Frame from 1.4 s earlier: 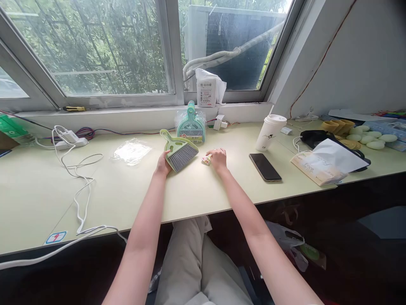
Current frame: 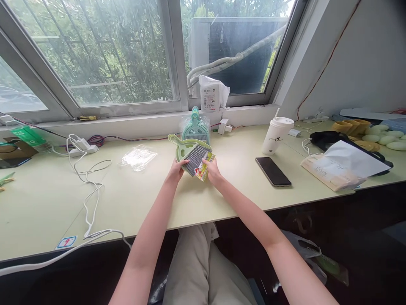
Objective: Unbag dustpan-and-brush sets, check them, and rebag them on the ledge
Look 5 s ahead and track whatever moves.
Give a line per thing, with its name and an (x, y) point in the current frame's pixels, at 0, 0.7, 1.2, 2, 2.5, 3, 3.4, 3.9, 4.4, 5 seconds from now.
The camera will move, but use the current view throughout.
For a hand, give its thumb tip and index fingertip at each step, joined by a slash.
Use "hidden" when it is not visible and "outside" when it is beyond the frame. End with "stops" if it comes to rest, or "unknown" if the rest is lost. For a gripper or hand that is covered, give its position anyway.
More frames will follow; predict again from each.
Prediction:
green dustpan and brush set: (193, 157) (195, 153) (197, 154) (197, 162) (196, 162) (204, 150) (200, 150) (202, 144) (203, 142) (199, 142)
colorful paper label: (204, 167) (200, 158) (202, 158) (203, 163) (201, 162) (208, 154) (202, 154) (206, 149) (207, 146) (203, 148)
clear plastic bag: (138, 158) (138, 158) (138, 158) (159, 157) (166, 150) (175, 142) (186, 136) (195, 137) (200, 138) (199, 140)
left hand: (190, 160)/(187, 153) (193, 163)/(190, 153) (166, 154)/(160, 149) (171, 165)/(174, 163) (172, 161)/(176, 154) (175, 160)/(179, 148) (188, 156)/(183, 146) (197, 157)/(203, 154) (206, 171)/(209, 162) (201, 160)/(202, 153)
right hand: (204, 158)/(208, 153) (204, 157)/(205, 154) (204, 159)/(206, 155) (205, 163)/(206, 159) (202, 163)/(204, 158) (210, 154)/(212, 150) (205, 156)/(207, 151) (208, 154)/(210, 150) stops

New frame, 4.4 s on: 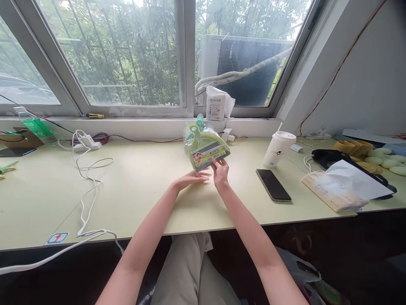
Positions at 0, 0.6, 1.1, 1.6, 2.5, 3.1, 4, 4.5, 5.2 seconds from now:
green dustpan and brush set: (206, 148) (202, 148) (180, 152) (189, 160) (196, 164) (191, 148) (163, 130) stops
colorful paper label: (209, 153) (205, 154) (183, 155) (190, 163) (196, 169) (188, 152) (163, 135) stops
clear plastic bag: (203, 144) (202, 147) (180, 152) (189, 160) (196, 164) (191, 148) (163, 130) stops
teal dustpan: (200, 120) (200, 120) (200, 120) (200, 120) (200, 120) (200, 120) (200, 120) (200, 120) (206, 135)
left hand: (205, 177)/(209, 169) (202, 166)/(203, 159) (177, 161)/(179, 157) (182, 163)/(182, 159) (185, 160)/(188, 160) (174, 155)/(173, 157) (154, 138)/(147, 135) (163, 144)/(161, 144) (191, 147)/(186, 146)
right hand: (212, 158)/(215, 155) (209, 158)/(212, 155) (209, 168)/(207, 155) (207, 160)/(205, 162) (211, 166)/(211, 161) (213, 160)/(217, 153) (201, 163)/(199, 162) (201, 163)/(198, 164) (203, 172)/(196, 169)

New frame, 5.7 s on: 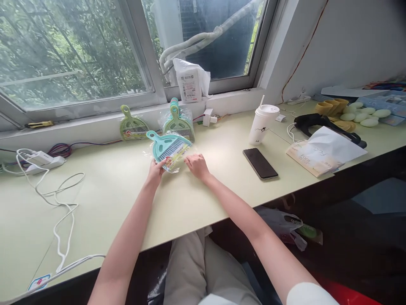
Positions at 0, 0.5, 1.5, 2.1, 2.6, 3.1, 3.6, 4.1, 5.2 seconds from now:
teal dustpan: (170, 148) (179, 153) (178, 160) (181, 163) (184, 156) (178, 164) (183, 166) (174, 165) (176, 166)
teal hand brush: (170, 147) (179, 152) (178, 159) (181, 162) (183, 155) (178, 163) (182, 165) (200, 156) (204, 158)
colorful paper label: (177, 156) (188, 158) (190, 159) (191, 160) (193, 155) (212, 146) (227, 150) stops
clear plastic bag: (169, 151) (179, 153) (173, 158) (151, 153) (123, 169) stops
left hand: (168, 160)/(165, 155) (173, 164)/(176, 158) (158, 158)/(159, 157) (139, 159)/(140, 161) (152, 155)/(137, 149) (166, 159)/(170, 157) (172, 160)/(175, 154) (164, 158)/(166, 157) (167, 166)/(165, 174)
right hand: (184, 159)/(183, 164) (190, 155)/(194, 154) (190, 157)/(193, 156) (191, 158)/(194, 156) (194, 154)/(196, 154) (213, 142)/(206, 152) (200, 148)/(197, 150) (201, 146)/(197, 153) (204, 153)/(206, 152)

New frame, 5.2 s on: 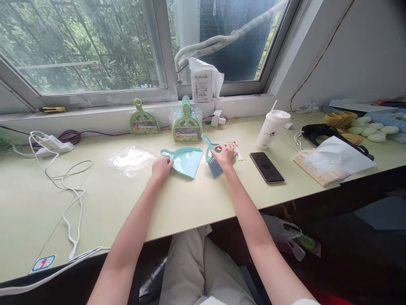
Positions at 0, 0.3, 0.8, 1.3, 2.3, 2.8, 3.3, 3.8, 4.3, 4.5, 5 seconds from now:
teal dustpan: (187, 161) (201, 161) (202, 162) (205, 160) (173, 153) (178, 154) (185, 154) (185, 153) (187, 152) (192, 152) (190, 155)
teal hand brush: (213, 156) (200, 160) (200, 161) (204, 159) (173, 151) (178, 153) (184, 152) (184, 152) (186, 151) (191, 150) (189, 154)
colorful paper label: (236, 151) (236, 151) (236, 151) (236, 151) (194, 163) (207, 153) (193, 154) (192, 158) (191, 156) (196, 155) (196, 158)
clear plastic bag: (132, 160) (132, 160) (132, 160) (132, 160) (132, 160) (132, 160) (132, 160) (132, 160) (132, 160) (129, 161) (148, 155)
left hand: (174, 161)/(172, 169) (189, 168)/(189, 166) (184, 166)/(191, 165) (184, 168)/(190, 168) (166, 153)/(166, 152) (171, 155)/(171, 153) (185, 159)/(184, 153) (187, 161)/(182, 153) (176, 153)/(175, 150) (153, 155)/(145, 148) (162, 160)/(161, 156)
right hand: (212, 152)/(214, 151) (197, 161)/(197, 160) (195, 164)/(193, 162) (198, 163)/(194, 162) (210, 161)/(197, 155) (207, 152)/(204, 149) (183, 166)/(181, 154) (193, 157)/(201, 145) (195, 157)/(196, 153) (198, 156)/(199, 152) (198, 158)/(198, 154)

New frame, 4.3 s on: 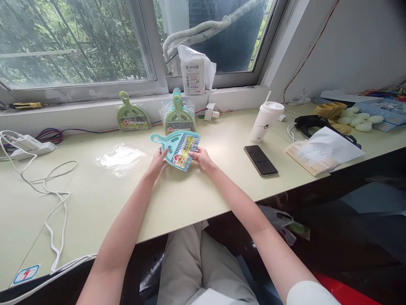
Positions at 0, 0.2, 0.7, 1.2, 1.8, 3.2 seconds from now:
clear plastic bag: (121, 158) (118, 160) (138, 153) (141, 149) (162, 127) (179, 141)
left hand: (168, 149)/(168, 146) (143, 153)/(134, 145) (154, 158)/(153, 153) (149, 153)/(151, 146) (149, 148)/(127, 151) (185, 153)/(183, 147)

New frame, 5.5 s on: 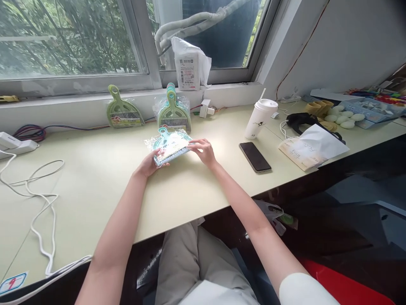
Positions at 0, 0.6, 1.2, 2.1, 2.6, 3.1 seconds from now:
teal dustpan: (172, 145) (174, 150) (185, 140) hidden hidden (125, 111)
teal hand brush: (171, 143) (174, 148) (185, 138) hidden hidden (125, 111)
colorful paper label: (173, 150) (176, 155) (185, 146) hidden hidden (127, 119)
clear plastic bag: (169, 145) (173, 149) (185, 140) hidden hidden (124, 111)
right hand: (189, 150)/(186, 149) (190, 148)/(191, 150) (196, 145)/(199, 143) (189, 153)/(187, 147) (188, 154)/(184, 154) (189, 154)/(185, 153)

